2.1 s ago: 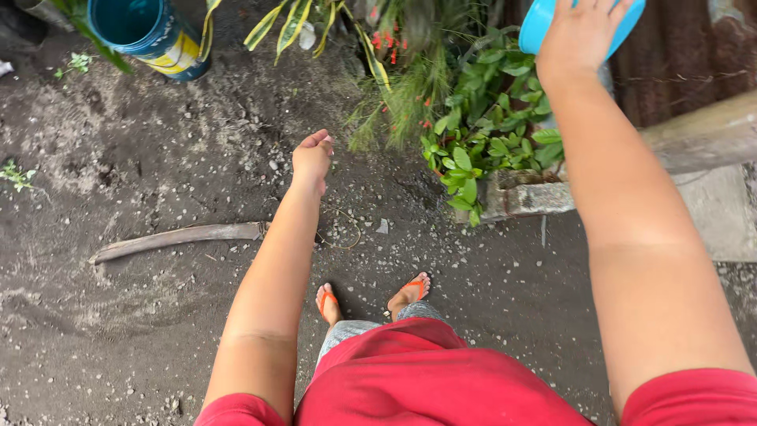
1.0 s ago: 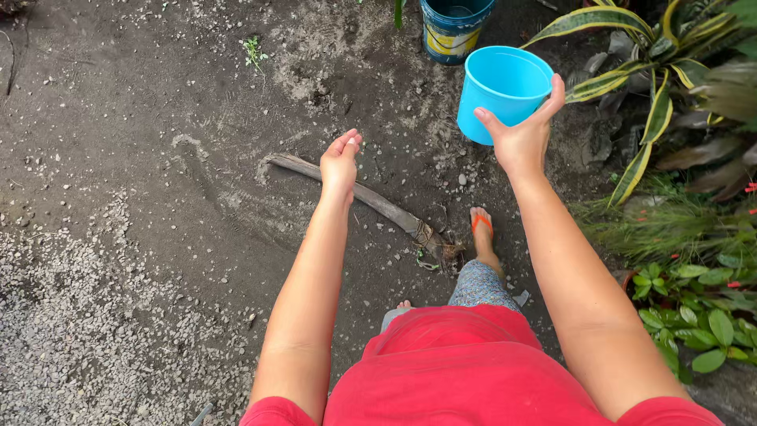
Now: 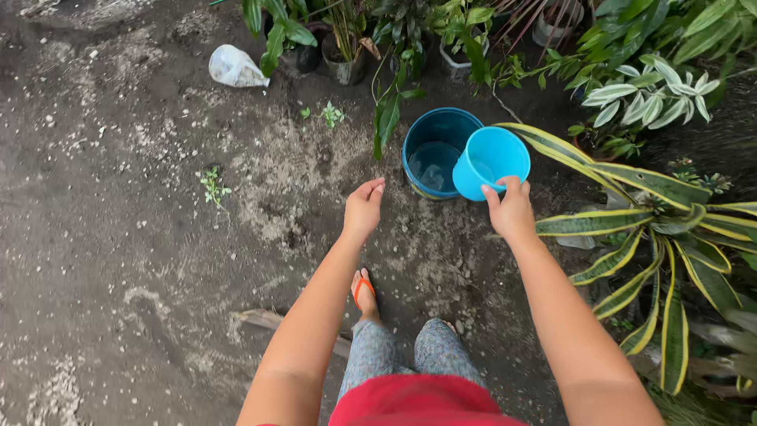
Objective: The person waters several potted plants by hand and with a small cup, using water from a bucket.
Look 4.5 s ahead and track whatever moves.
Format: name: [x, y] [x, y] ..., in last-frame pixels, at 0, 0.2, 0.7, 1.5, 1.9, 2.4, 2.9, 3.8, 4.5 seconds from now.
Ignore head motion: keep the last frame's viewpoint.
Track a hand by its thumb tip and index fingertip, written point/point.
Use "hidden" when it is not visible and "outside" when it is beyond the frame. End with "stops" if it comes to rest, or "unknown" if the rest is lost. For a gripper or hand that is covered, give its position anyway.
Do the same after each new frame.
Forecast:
small light blue plastic cup: [491, 163] [463, 155] [461, 142] [454, 237] [431, 356] outside outside outside outside
teal bucket with yellow label: [440, 153] [440, 153] [444, 157] [435, 221] outside outside outside outside outside
left hand: [381, 186]/[383, 179] [390, 157]/[393, 154] [414, 177]/[402, 175] [472, 185]/[442, 199] outside/[501, 410] outside outside outside outside
right hand: [485, 188]/[503, 182] [460, 171]/[474, 168] [455, 161]/[463, 162] [453, 249]/[447, 252] [460, 352]/[430, 353] outside outside outside outside

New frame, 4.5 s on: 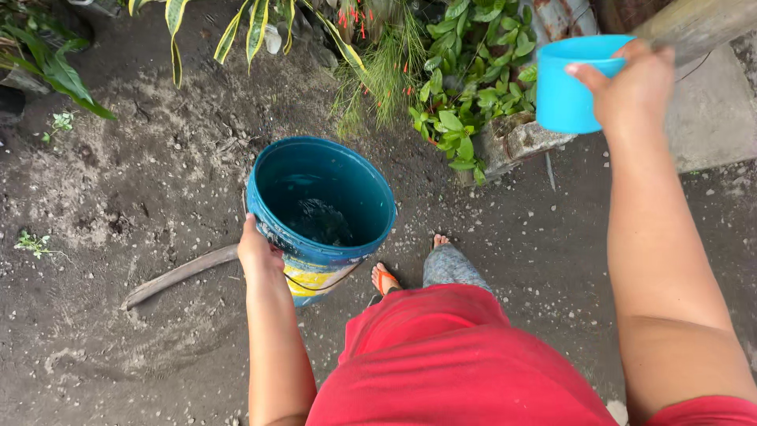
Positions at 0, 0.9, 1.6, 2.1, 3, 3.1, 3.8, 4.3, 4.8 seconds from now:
small light blue plastic cup: [580, 84] [409, 90] [370, 202] [453, 174] [478, 136] [483, 101] [403, 220] [401, 149] [419, 64]
teal bucket with yellow label: [318, 217] [369, 197] [387, 218] [338, 251] [328, 244] [342, 236] [423, 181] [382, 180] [303, 251]
left hand: [249, 217]/[264, 218] [300, 227]/[325, 225] [298, 229]/[316, 228] [297, 249]/[311, 254] [274, 261]/[290, 267] [286, 256]/[301, 260] [339, 199]/[357, 204] [329, 195]/[347, 210] [265, 263]/[284, 267]
right hand: [570, 82]/[611, 66] [421, 100]/[434, 84] [382, 221]/[388, 211] [453, 159]/[479, 154] [490, 98]/[507, 112] [492, 58]/[507, 73] [391, 204]/[401, 205] [413, 141]/[418, 130] [420, 69]/[431, 57]

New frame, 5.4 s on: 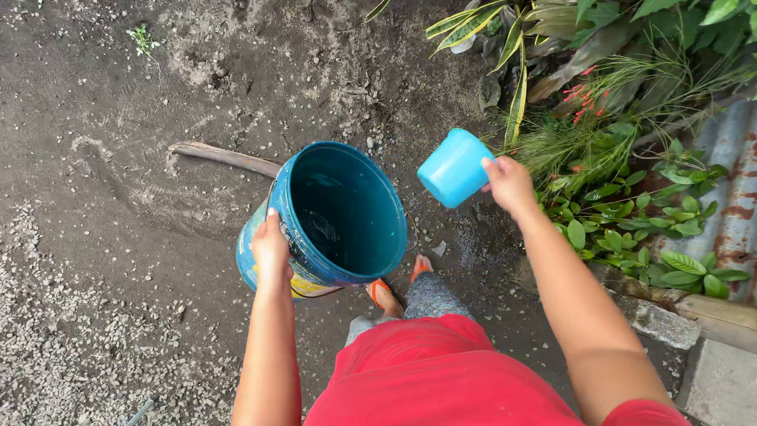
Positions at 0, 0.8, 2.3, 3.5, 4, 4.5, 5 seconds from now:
small light blue plastic cup: [455, 168] [393, 70] outside outside outside outside outside
teal bucket with yellow label: [324, 219] [278, 122] outside outside outside outside outside
left hand: [271, 213]/[285, 221] [194, 116]/[220, 119] outside outside outside outside outside
right hand: [488, 161]/[490, 169] [417, 43]/[406, 60] outside outside outside outside outside

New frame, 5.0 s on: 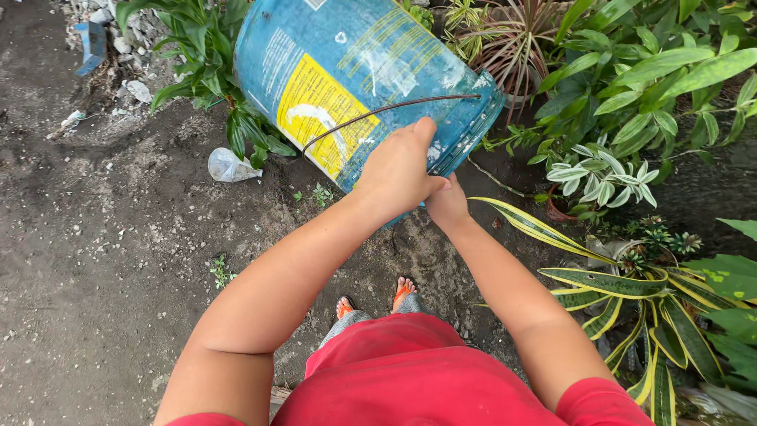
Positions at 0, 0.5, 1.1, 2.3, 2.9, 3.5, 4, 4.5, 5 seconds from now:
small light blue plastic cup: [452, 187] [433, 175] [562, 90] [100, 222] [106, 185] [159, 164] stops
teal bucket with yellow label: [364, 89] [332, 101] [278, 165] [65, 212] [93, 177] [151, 168] [129, 168] stops
left hand: [443, 187]/[424, 141] [401, 150]/[366, 106] [253, 170]/[237, 171] [36, 219]/[32, 230] [83, 182]/[79, 195] [143, 194]/[138, 195] [47, 106]/[42, 105] [14, 64]/[25, 60] outside/[23, 47]
right hand: [424, 190]/[425, 173] [437, 200]/[444, 191] [602, 88]/[581, 91] [127, 199]/[130, 191] [118, 118]/[124, 118] [152, 122]/[159, 125] [72, 69]/[83, 72] [96, 60]/[110, 63] [168, 104]/[214, 90]

